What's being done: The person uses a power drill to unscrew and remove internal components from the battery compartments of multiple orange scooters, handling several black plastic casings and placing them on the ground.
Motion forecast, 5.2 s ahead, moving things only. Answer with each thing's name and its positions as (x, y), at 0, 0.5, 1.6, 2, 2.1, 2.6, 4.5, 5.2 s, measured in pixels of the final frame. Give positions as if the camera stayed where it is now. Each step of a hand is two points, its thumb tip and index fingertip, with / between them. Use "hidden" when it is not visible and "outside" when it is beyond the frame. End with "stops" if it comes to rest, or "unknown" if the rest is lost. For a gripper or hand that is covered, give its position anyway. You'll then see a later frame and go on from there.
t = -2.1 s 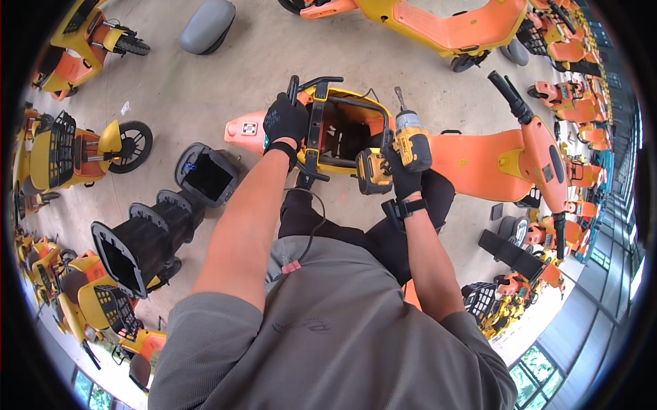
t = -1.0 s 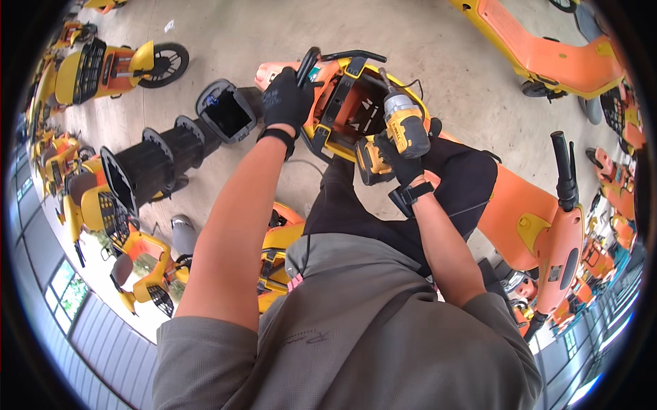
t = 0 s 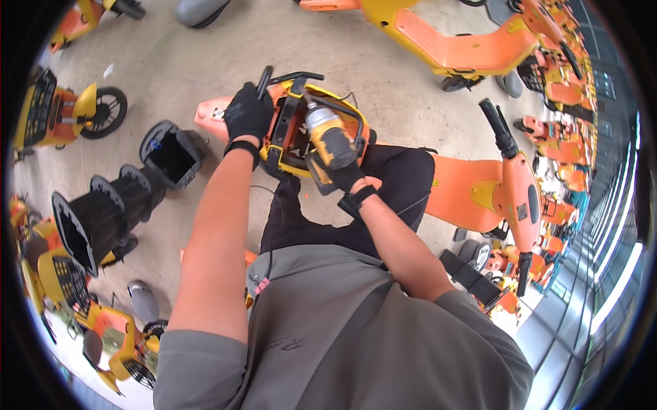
yellow and black cordless drill: (331, 141) (324, 144) (325, 168) (323, 163) (323, 162) (320, 154) (296, 147) (294, 142)
left hand: (268, 92)/(255, 95) (273, 85)/(257, 95) (281, 83)/(266, 93) (279, 83)/(265, 93) (279, 82)/(265, 92) (280, 79)/(267, 90) (283, 93)/(275, 72) (276, 92)/(275, 72)
right hand: (317, 159)/(318, 145) (314, 157)/(311, 144) (330, 180)/(326, 164) (327, 176)/(324, 161) (327, 175)/(324, 160) (326, 170)/(324, 156) (305, 162)/(309, 150) (302, 159)/(304, 149)

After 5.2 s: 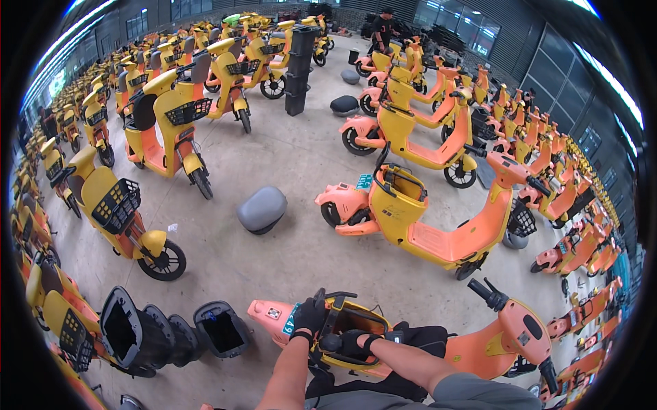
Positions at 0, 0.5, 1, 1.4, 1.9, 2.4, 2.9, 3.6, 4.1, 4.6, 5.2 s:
left hand: (320, 305)/(319, 291) (320, 302)/(318, 290) (320, 303)/(314, 304) (320, 306)/(320, 292) (318, 308)/(320, 292) (321, 305)/(317, 293) (324, 300)/(317, 303) (321, 304)/(319, 292) (324, 304)/(321, 293) (319, 302)/(316, 293) (320, 303)/(317, 297)

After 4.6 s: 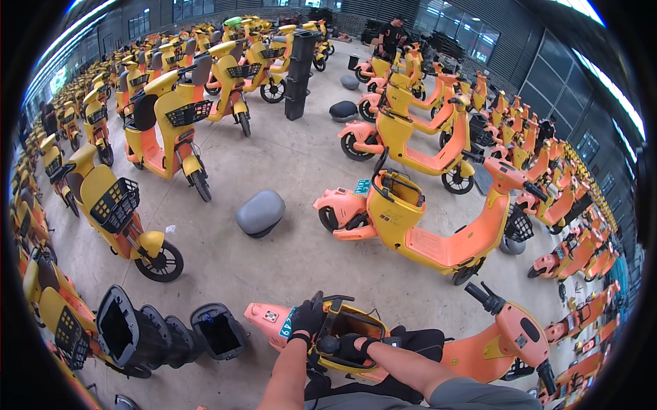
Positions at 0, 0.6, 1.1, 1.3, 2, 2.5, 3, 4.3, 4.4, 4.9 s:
left hand: (318, 304)/(315, 295) (319, 305)/(315, 299) (322, 304)/(316, 302) (320, 303)/(314, 305) (314, 315)/(313, 301) (313, 309)/(310, 306) (315, 306)/(307, 309) (318, 305)/(311, 307) stops

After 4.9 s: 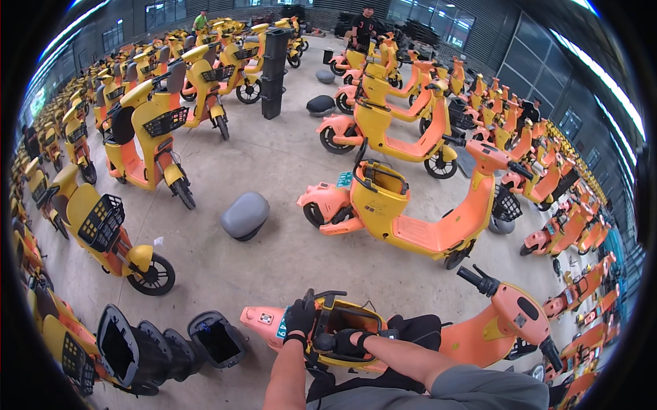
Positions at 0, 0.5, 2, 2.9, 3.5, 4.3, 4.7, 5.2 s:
yellow and black cordless drill: (325, 341) (326, 341) (328, 340) (328, 345) (332, 333) (339, 330) stops
left hand: (312, 303)/(305, 306) (313, 302)/(306, 305) (312, 305)/(310, 293) (313, 309)/(309, 297) (286, 348)/(286, 350) (321, 352)/(321, 357) stops
right hand: (334, 352)/(335, 348) (334, 352)/(336, 349) (335, 354)/(336, 348) (338, 357)/(337, 352) (345, 344)/(345, 341) (350, 345)/(349, 341) stops

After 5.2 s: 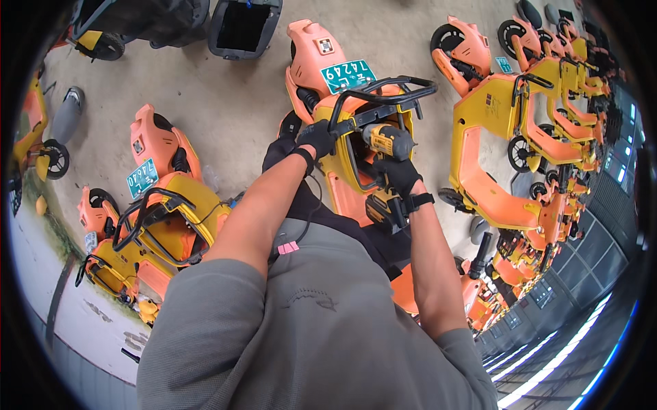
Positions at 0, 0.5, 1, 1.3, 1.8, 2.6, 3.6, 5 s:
yellow and black cordless drill: (388, 142) (388, 147) (395, 161) (399, 169) (392, 163) (379, 145) (379, 137) (383, 135)
left hand: (340, 131)/(330, 134) (342, 131)/(335, 124) (352, 127)/(355, 125) (354, 125)/(360, 125) (324, 132)/(328, 128) (255, 109)/(247, 106) (258, 156)/(256, 161) (288, 146)/(281, 143)
right hand: (375, 166)/(375, 159) (373, 166)/(372, 162) (375, 176)/(376, 169) (378, 182)/(378, 176) (372, 177)/(373, 171) (362, 163)/(363, 159) (369, 161)/(371, 155) (372, 155)/(373, 152)

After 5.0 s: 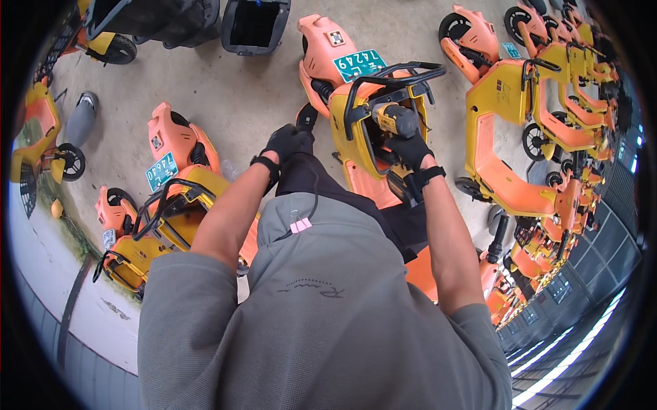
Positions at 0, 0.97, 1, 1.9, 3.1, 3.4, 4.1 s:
yellow and black cordless drill: (395, 121) (398, 140) (399, 141) (389, 165) (375, 170) (377, 172) (388, 169)
left hand: (304, 136)/(297, 134) (364, 114)/(371, 105) (363, 113)/(372, 105) (327, 113)/(326, 111) (371, 116)/(365, 129) (379, 113)/(369, 131) (382, 111)/(386, 117)
right hand: (386, 141)/(387, 138) (382, 158)/(383, 154) (382, 159)/(383, 156) (370, 176)/(377, 164) (364, 179)/(370, 156) (365, 182)/(371, 158) (386, 173)/(380, 155)

